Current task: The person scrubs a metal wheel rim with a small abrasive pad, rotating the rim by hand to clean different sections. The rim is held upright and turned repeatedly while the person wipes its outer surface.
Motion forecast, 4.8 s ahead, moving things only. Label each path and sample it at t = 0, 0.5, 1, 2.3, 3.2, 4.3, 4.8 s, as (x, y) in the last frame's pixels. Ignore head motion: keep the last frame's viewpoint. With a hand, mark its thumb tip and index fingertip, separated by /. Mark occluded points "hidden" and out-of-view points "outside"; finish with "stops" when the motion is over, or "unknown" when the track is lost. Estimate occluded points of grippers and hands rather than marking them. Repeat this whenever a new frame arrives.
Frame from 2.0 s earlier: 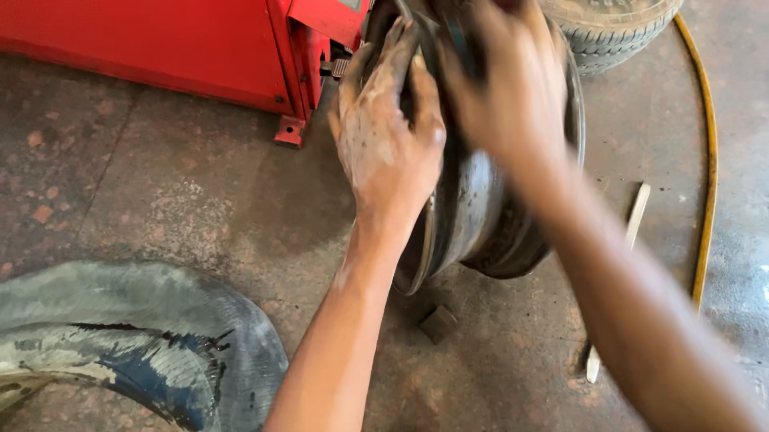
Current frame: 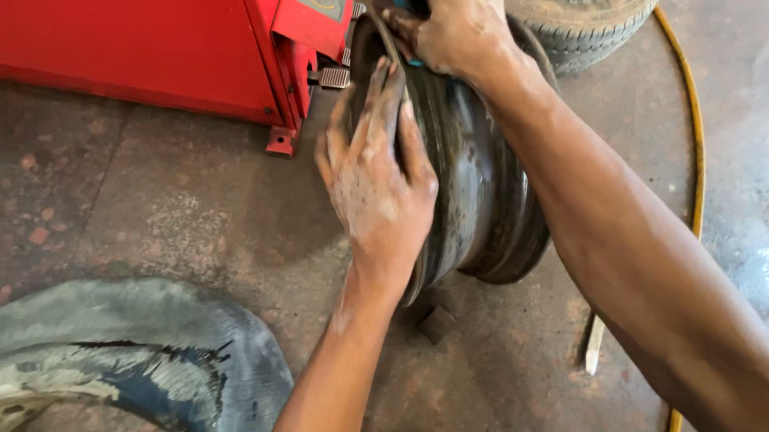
metal wheel rim: (457, 150) (461, 149) (457, 155) (457, 141) (461, 146) (479, 179) (484, 199)
red and teal abrasive pad: hidden (423, 83) hidden hidden (441, 50) (549, 286) (580, 228)
left hand: (407, 110)/(394, 65) (399, 83)/(390, 45) (399, 68)/(392, 42) (405, 55)/(394, 25) (408, 71)/(399, 31) (436, 314)/(408, 290) (461, 259)/(447, 234)

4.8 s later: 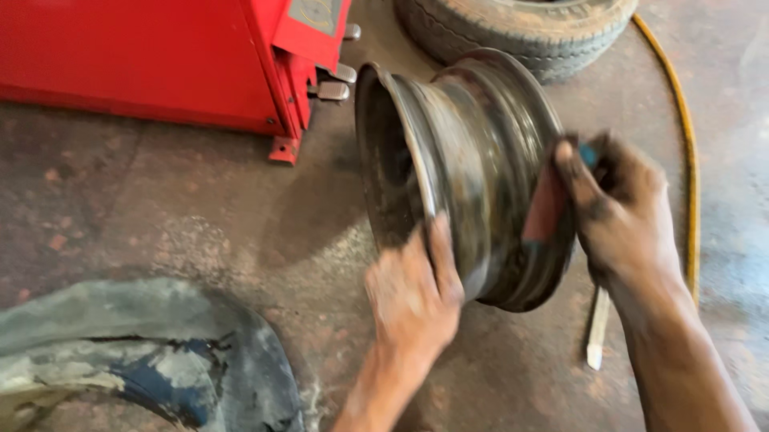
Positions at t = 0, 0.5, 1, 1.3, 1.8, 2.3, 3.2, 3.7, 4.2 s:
red and teal abrasive pad: (550, 202) (454, 213) (442, 191) (442, 125) (441, 180) (444, 217) (436, 102) (443, 132) (457, 177)
left hand: (445, 235)/(434, 216) (408, 105)/(384, 60) (404, 84)/(384, 52) (403, 81)/(392, 53) (397, 80)/(384, 48) (395, 82)/(387, 52) (395, 88)/(379, 55) (399, 91)/(374, 66) (407, 102)/(382, 73)
right hand: (563, 154)/(566, 178) (450, 188)/(464, 179) (440, 150)/(453, 137) (433, 104)/(437, 98) (434, 125)/(446, 122) (438, 164)/(448, 161) (424, 109)/(432, 100) (432, 132)/(445, 114) (440, 146)/(456, 139)

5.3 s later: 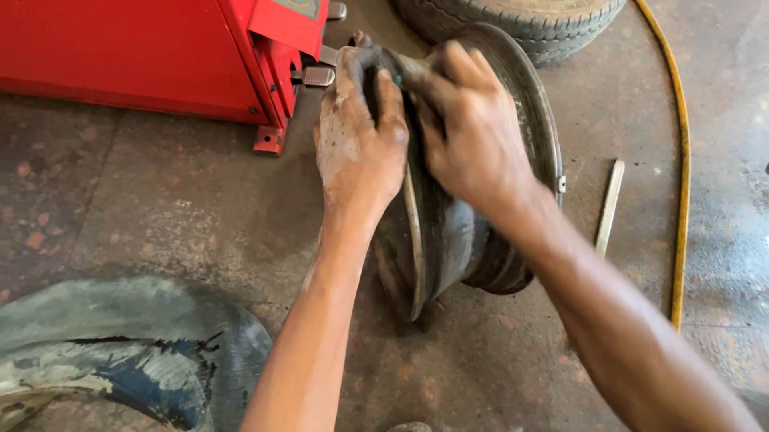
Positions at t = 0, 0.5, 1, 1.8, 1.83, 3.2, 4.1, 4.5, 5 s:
metal wheel rim: (457, 168) (441, 157) (437, 153) (441, 155) (439, 154) (437, 153) (439, 140) (442, 139) (442, 133)
red and teal abrasive pad: (406, 91) (438, 209) (436, 153) (454, 190) (451, 175) (391, 78) (421, 197) (412, 177) (424, 193)
left hand: (387, 84)/(351, 48) (355, 54)/(320, 28) (370, 62)/(335, 31) (366, 49)/(337, 38) (366, 48)/(339, 39) (350, 52)/(337, 18) (356, 33)/(336, 14) (347, 35)/(334, 20) (357, 45)/(344, 31)
right hand: (428, 115)/(422, 89) (433, 250)/(451, 197) (419, 188)/(445, 128) (434, 224)/(461, 163) (434, 216)/(460, 156) (411, 127)/(401, 83) (423, 227)/(428, 168) (419, 215)/(425, 164) (420, 191)/(443, 158)

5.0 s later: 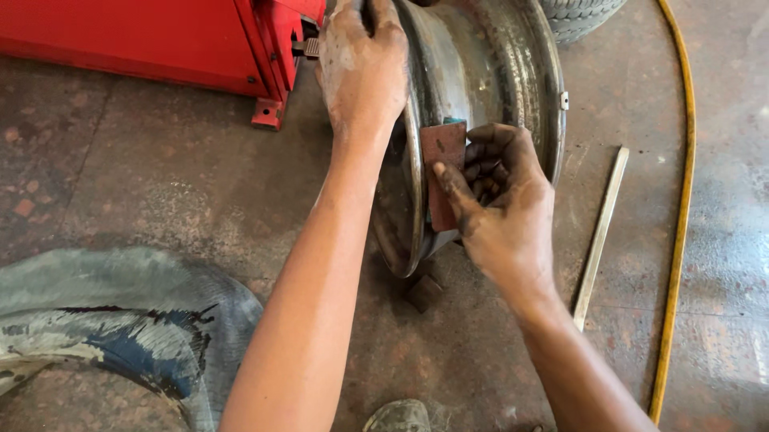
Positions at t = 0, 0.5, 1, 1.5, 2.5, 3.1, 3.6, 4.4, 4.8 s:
red and teal abrasive pad: (443, 170) (436, 56) (446, 181) (446, 185) (422, 57) (433, 182) (439, 93) (438, 125) (439, 102)
left hand: (382, 15)/outside (391, 6)/(364, 10) outside/(364, 9) outside/(360, 3) outside outside outside outside/(364, 3) outside/(367, 14)
right hand: (441, 167)/(466, 135) (431, 63)/(445, 45) (444, 133)/(461, 126) (437, 136)/(452, 142) (424, 15)/outside (428, 124)/(438, 126) (422, 78)/(433, 54) (434, 84)/(444, 65) (434, 78)/(444, 56)

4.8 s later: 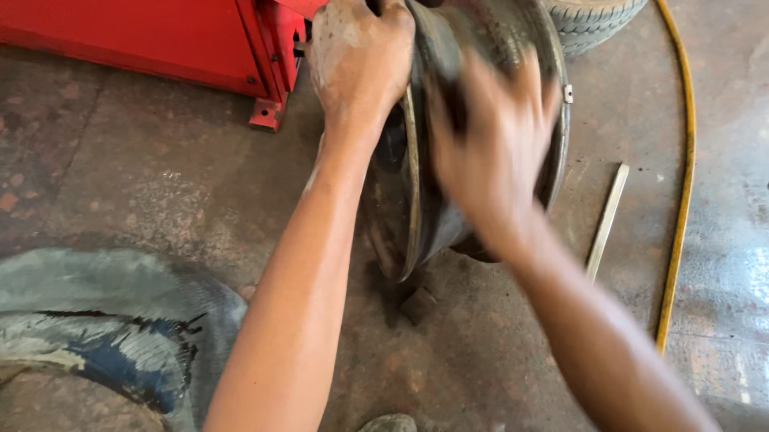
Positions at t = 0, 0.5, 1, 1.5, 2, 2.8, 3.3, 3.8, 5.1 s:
metal wheel rim: (463, 126) (465, 115) (451, 139) (463, 139) (469, 146) (462, 148) (461, 147) (464, 142) (464, 161)
red and teal abrasive pad: (445, 108) (438, 69) (457, 38) (577, 12) (460, 169) (445, 81) (409, 11) (458, 119) (451, 77)
left hand: outside/(373, 14) outside/(375, 6) (415, 39)/outside (432, 275)/(407, 266) (426, 198)/(391, 175) (380, 21)/outside (374, 25)/outside (384, 28)/outside (382, 66)/(365, 24)
right hand: (440, 83)/(452, 61) (447, 90)/(460, 78) outside outside (455, 136)/(476, 127) (428, 68)/(443, 32) (408, 18)/outside (434, 101)/(441, 76) (440, 92)/(465, 78)

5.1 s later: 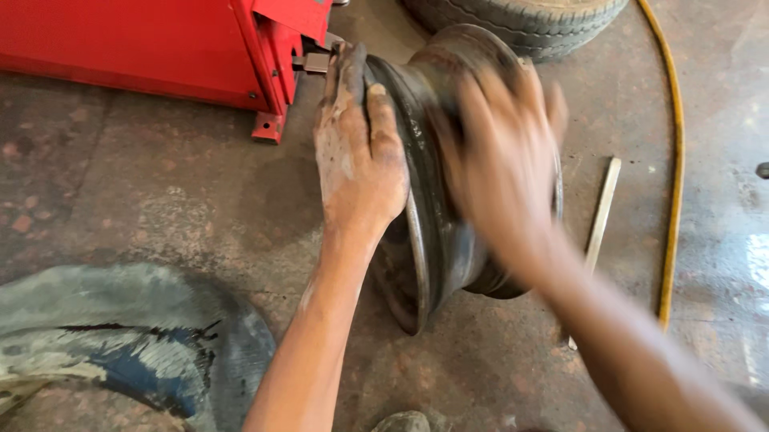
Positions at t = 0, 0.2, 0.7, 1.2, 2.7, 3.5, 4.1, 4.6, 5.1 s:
metal wheel rim: (457, 178) (448, 179) (454, 170) (462, 177) (465, 169) (462, 158) (460, 163) (460, 157) (449, 155)
red and teal abrasive pad: (440, 95) (439, 89) (467, 133) (440, 31) (424, 123) (437, 132) (412, 76) (443, 158) (400, 50)
left hand: (372, 89)/(353, 46) (373, 91)/(353, 48) (393, 57)/(361, 28) (391, 62)/(355, 31) (370, 68)/(361, 29) (357, 37)/(352, 24) (359, 27)/(340, 26) (362, 29)/(347, 23) (352, 5)/(332, 2)
right hand: (430, 111)/(454, 96) (426, 90)/(450, 69) (473, 191)/(479, 150) (429, 70)/(420, 34) (433, 186)/(423, 125) (436, 201)/(431, 129) (426, 139)/(413, 88) (433, 228)/(428, 146) (396, 137)/(403, 84)

